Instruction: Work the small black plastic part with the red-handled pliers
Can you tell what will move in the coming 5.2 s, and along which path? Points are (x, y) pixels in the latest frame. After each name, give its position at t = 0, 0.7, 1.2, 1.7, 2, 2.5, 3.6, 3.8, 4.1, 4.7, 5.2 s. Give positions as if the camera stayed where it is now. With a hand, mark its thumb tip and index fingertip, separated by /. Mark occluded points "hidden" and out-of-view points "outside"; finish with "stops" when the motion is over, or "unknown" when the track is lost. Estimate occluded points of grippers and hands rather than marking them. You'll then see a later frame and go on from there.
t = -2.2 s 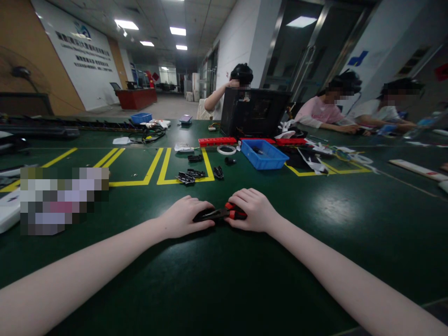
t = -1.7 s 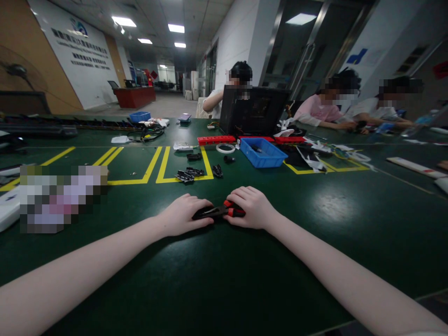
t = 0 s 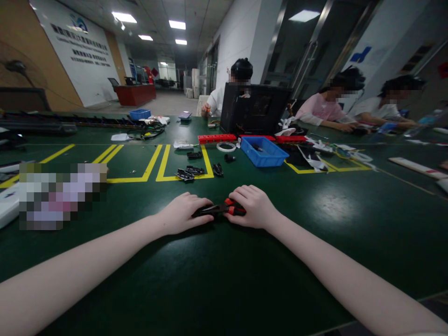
red-handled long-nose pliers: (228, 208) (237, 204) (239, 202) (240, 206) (241, 205) (241, 205) (240, 204) (240, 203) (240, 204) (241, 205) (241, 207)
small black plastic part: (204, 212) (206, 213) (204, 217) (208, 217) (210, 220) (211, 223) (213, 216) (212, 216) (210, 215) (208, 218) (207, 219)
left hand: (213, 218)/(214, 207) (212, 222)/(216, 204) (210, 225)/(211, 209) (206, 223)/(211, 218) (212, 224)/(214, 220) (209, 222)/(211, 223) (211, 206)/(212, 207) (211, 206)/(212, 207) (212, 218)/(217, 204) (211, 224)/(215, 217) (212, 229)/(213, 217)
right hand: (227, 213)/(230, 201) (234, 209)/(234, 195) (236, 208)/(235, 194) (238, 210)/(236, 195) (239, 209)/(238, 195) (239, 209)/(239, 194) (236, 210)/(237, 198) (237, 209)/(239, 199) (237, 209)/(238, 200) stops

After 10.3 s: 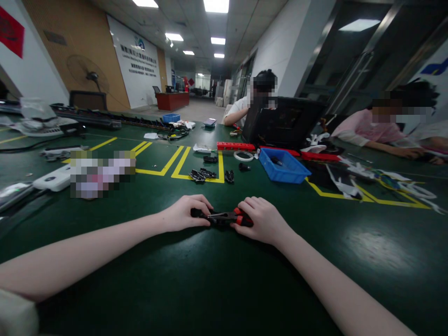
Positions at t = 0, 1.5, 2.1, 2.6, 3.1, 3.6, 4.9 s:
left hand: (210, 223)/(210, 219) (212, 221)/(212, 217) (212, 221)/(214, 216) (212, 220)/(214, 216) (211, 221)/(212, 216) (211, 222)/(213, 216) (215, 221)/(213, 209)
right hand: (234, 223)/(240, 212) (234, 219)/(239, 210) (235, 214)/(236, 201) (235, 212)/(235, 201) (234, 210)/(239, 207) (232, 212)/(241, 211) (241, 215)/(236, 209)

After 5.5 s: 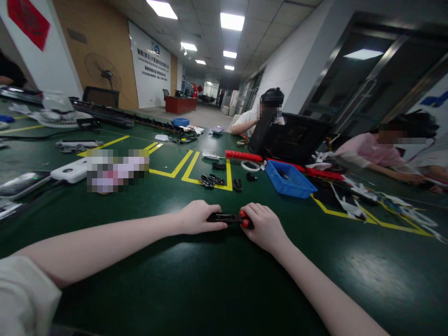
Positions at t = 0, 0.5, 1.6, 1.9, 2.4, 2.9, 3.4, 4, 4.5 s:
left hand: (227, 226)/(217, 219) (227, 227)/(219, 218) (227, 226)/(219, 218) (226, 225)/(220, 216) (226, 226)/(222, 215) (225, 226)/(224, 215) (223, 226)/(226, 212) (227, 223)/(230, 211) (230, 223)/(231, 213)
right hand: (245, 222)/(242, 214) (237, 232)/(237, 211) (253, 220)/(249, 205) (255, 219)/(253, 206) (251, 223)/(249, 210) (250, 226)/(247, 215) (251, 227)/(248, 216) (255, 224)/(252, 212) (254, 221)/(251, 205)

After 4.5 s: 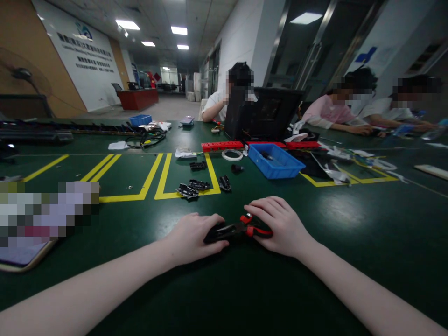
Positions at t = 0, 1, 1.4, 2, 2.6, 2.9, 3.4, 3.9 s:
red-handled long-nose pliers: (245, 228) (250, 230) (247, 224) (258, 224) (265, 220) (267, 218) (260, 220) (259, 221)
small black plastic part: (218, 233) (216, 235) (217, 237) (219, 237) (226, 228) (231, 225) stops
left hand: (227, 243)/(225, 226) (225, 244)/(226, 229) (225, 246)/(227, 230) (227, 244)/(226, 230) (238, 236)/(233, 224) (243, 232)/(237, 223) stops
right hand: (254, 228)/(246, 209) (257, 231)/(249, 211) (266, 224)/(247, 207) (257, 230)/(256, 210) (264, 234)/(263, 206) (270, 222)/(265, 207) (267, 214)/(258, 210) (266, 213)/(257, 211)

